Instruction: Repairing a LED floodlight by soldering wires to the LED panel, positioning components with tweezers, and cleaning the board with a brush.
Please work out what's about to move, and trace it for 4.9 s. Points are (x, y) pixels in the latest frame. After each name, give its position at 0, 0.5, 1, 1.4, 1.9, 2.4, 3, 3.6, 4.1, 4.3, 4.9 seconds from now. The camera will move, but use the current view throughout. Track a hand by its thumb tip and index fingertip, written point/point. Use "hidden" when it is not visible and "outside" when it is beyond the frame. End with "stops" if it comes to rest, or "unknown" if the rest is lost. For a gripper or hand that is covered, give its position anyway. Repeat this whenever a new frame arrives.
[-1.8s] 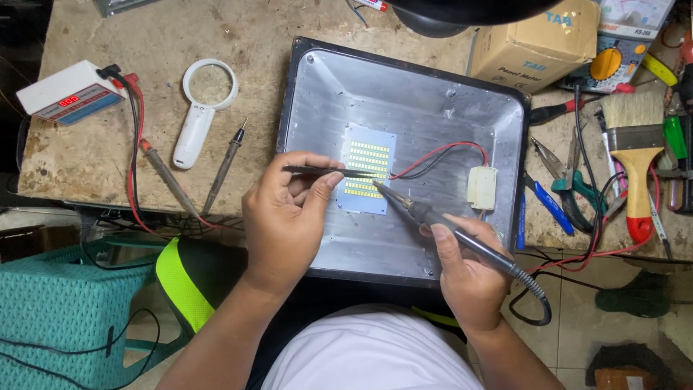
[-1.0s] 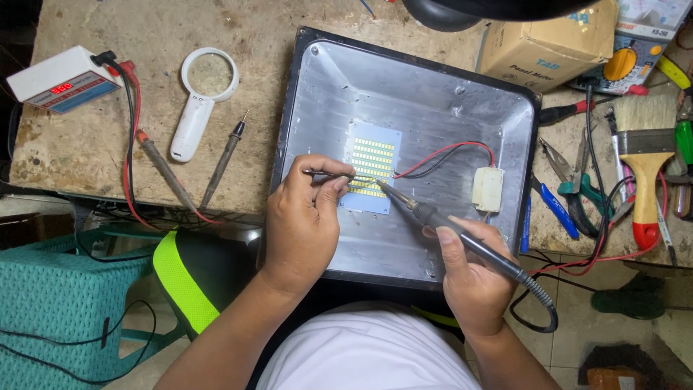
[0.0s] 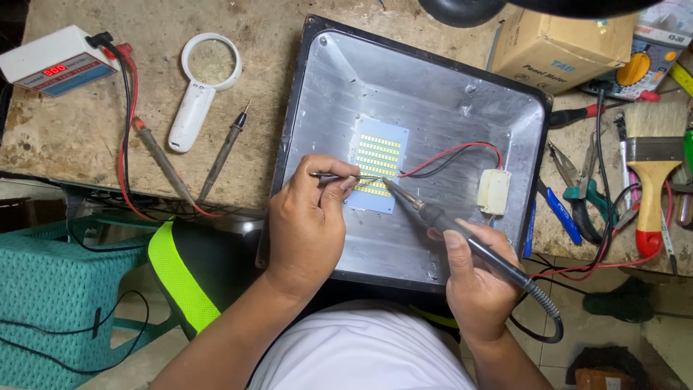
black metal tweezers: (344, 177) (343, 175) (337, 178) (339, 177) (335, 182) (332, 178) (328, 173) (329, 175) (332, 176) (336, 178) (339, 179)
black soldering iron: (460, 233) (459, 233) (453, 241) (448, 243) stops
left hand: (336, 179)/(347, 174) (336, 179)/(346, 173) (336, 181)/(341, 176) (335, 179)/(341, 176) (334, 181)/(338, 179) (331, 180)/(337, 176) (323, 179)/(330, 168) (324, 180)/(331, 169) (329, 178)/(336, 173) (334, 180)/(339, 173) (337, 180)/(342, 172)
right hand: (450, 235)/(455, 224) (448, 238)/(456, 225) (441, 241)/(453, 228) (436, 244)/(446, 231) (434, 247)/(448, 235) (439, 247)/(451, 234) (444, 244)/(453, 231) (444, 244)/(454, 232) (441, 244)/(452, 231) (441, 244)/(452, 232) (435, 246)/(446, 234)

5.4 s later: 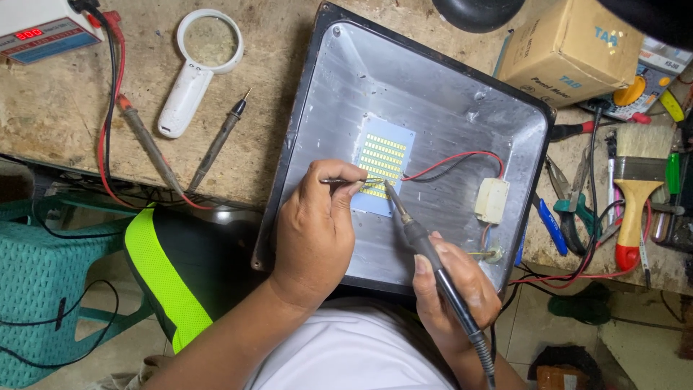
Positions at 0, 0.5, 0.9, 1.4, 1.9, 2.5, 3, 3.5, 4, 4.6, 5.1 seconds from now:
black metal tweezers: (350, 181) (349, 179) (349, 181) (352, 179) (351, 179) (348, 173) (358, 186) (362, 184) (266, 133) (207, 75) (224, 98)
black soldering iron: (435, 265) (430, 262) (438, 260) (443, 259) (449, 262) (485, 266) (485, 266) (485, 267) (605, 284) outside outside
left hand: (347, 182)/(354, 174) (348, 180)/(353, 173) (346, 180)/(354, 174) (349, 181)/(357, 176) (347, 179)/(354, 175) (349, 175)/(353, 170) (354, 187)/(362, 181) (353, 187)/(366, 181) (271, 130)/(254, 129) (188, 77)/(193, 64) (216, 96)/(217, 85)
right hand: (420, 262)/(436, 251) (416, 263)/(431, 254) (425, 261)/(441, 250) (427, 261)/(444, 248) (435, 263)/(450, 253) (466, 270)/(479, 255) (465, 268)/(479, 257) (466, 268)/(480, 257) (590, 296)/(600, 287) outside outside

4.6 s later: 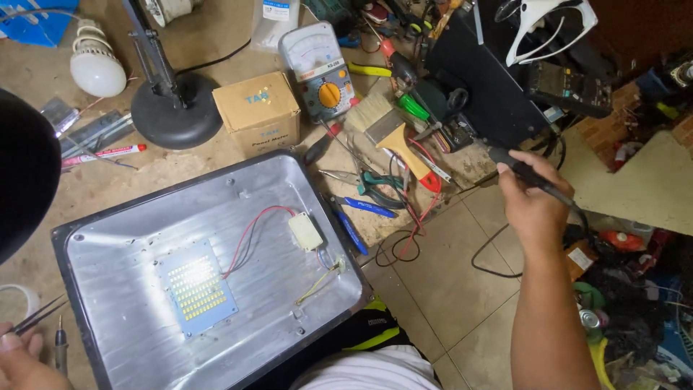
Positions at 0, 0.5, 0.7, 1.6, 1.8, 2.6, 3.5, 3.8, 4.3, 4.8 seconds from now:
black metal tweezers: (27, 323) (27, 340) (26, 343) (23, 357) (13, 369) outside outside outside outside outside
black soldering iron: (518, 168) (503, 155) (519, 151) (487, 117) (455, 113) stops
wooden paintbrush with red tip: (394, 139) (394, 139) (394, 139) (394, 139) (394, 139) (400, 100) (170, 223) (170, 227) (150, 281) (153, 264)
left hand: (3, 341)/(9, 325) (16, 345)/(13, 337) (16, 351)/(5, 344) (29, 355)/outside (20, 369)/outside outside outside outside outside outside
right hand: (504, 165)/(512, 155) (492, 157)/(495, 149) (516, 146)/(518, 145) (486, 113)/(491, 106) (474, 115)/(472, 113) (415, 140)/(413, 112) (211, 241)/(199, 243) (212, 245)/(185, 233) (172, 281)/(173, 275) (174, 263)/(172, 263)

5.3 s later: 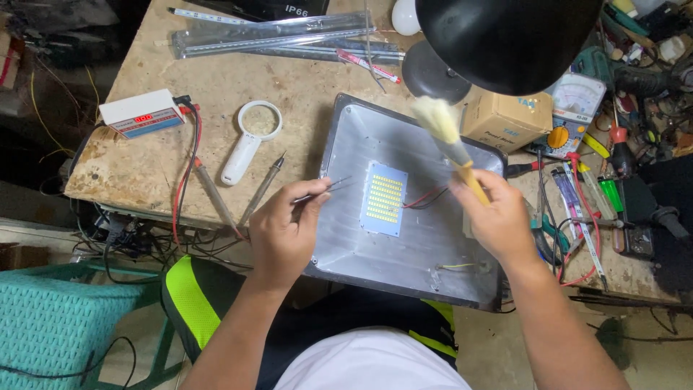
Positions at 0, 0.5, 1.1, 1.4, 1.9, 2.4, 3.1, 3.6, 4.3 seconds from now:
black metal tweezers: (316, 193) (339, 182) (342, 178) (343, 177) (258, 126) (249, 152) (291, 147) (291, 158) (291, 158)
wooden paintbrush with red tip: (462, 165) (538, 221) (516, 222) (526, 224) (566, 231) (596, 228) (597, 209) stops
LED floodlight housing: (407, 204) (407, 204) (407, 204) (407, 204) (407, 204) (407, 204) (407, 204) (410, 208) (392, 211)
left hand: (326, 190)/(320, 187) (351, 183)/(350, 176) (351, 178)/(351, 173) (350, 174)/(352, 172) (265, 125)/(270, 120) (253, 157)/(242, 159) (288, 160)/(292, 160) (293, 231)/(284, 226) (294, 109)/(285, 106)
right hand: (451, 187)/(454, 182) (525, 234)/(523, 225) (509, 240)/(513, 231) (520, 239)/(523, 235) (559, 249)/(562, 237) (589, 265)/(610, 247) (562, 240)/(572, 228) (499, 258)/(514, 233) (397, 318)/(377, 331)

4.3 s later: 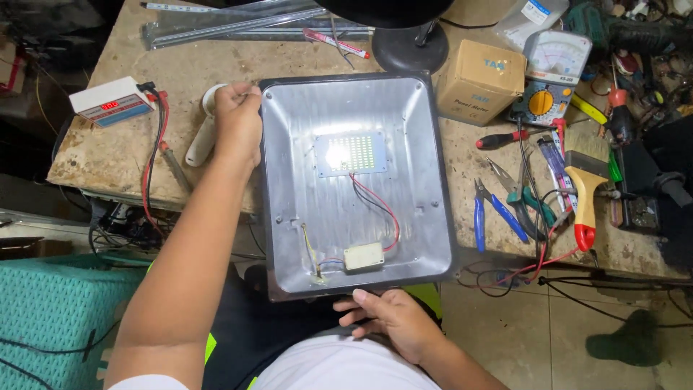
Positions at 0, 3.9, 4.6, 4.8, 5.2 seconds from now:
black soldering iron: (674, 188) hidden (541, 169) (555, 168) (531, 205)
left hand: (252, 89)/(245, 87) (297, 228)/(317, 230) (331, 240)/(333, 233) (305, 247)/(309, 243) (154, 315)/(176, 307)
right hand: (357, 293)/(340, 307) (607, 210)/(599, 198) (552, 217)/(549, 200) (567, 215)/(566, 195) (532, 226)/(546, 206)

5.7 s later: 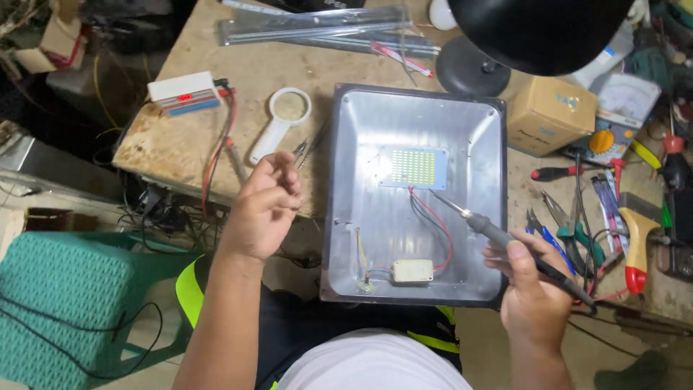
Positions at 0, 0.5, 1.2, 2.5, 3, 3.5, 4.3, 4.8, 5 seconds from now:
black soldering iron: (504, 241) (503, 206) (502, 202) (502, 199) (496, 188) (484, 190) (479, 188) stops
white magnifying glass: (280, 124) (279, 124) (275, 123) (292, 122) (285, 105) (281, 94) stops
thin solder wire: hidden hidden hidden hidden (332, 92) (386, 164) stops
left hand: (292, 204)/(291, 162) (283, 130)/(284, 130) (274, 116)/(277, 121) (336, 154)/(337, 156) (301, 120)/(299, 121) (369, 165)/(366, 163) (369, 158)/(366, 159) stops
right hand: (516, 247)/(513, 233) (513, 209)/(511, 206) (510, 204)/(508, 200) (507, 200)/(504, 193) (493, 196)/(501, 182) (486, 186)/(489, 185) (482, 184)/(480, 184) stops

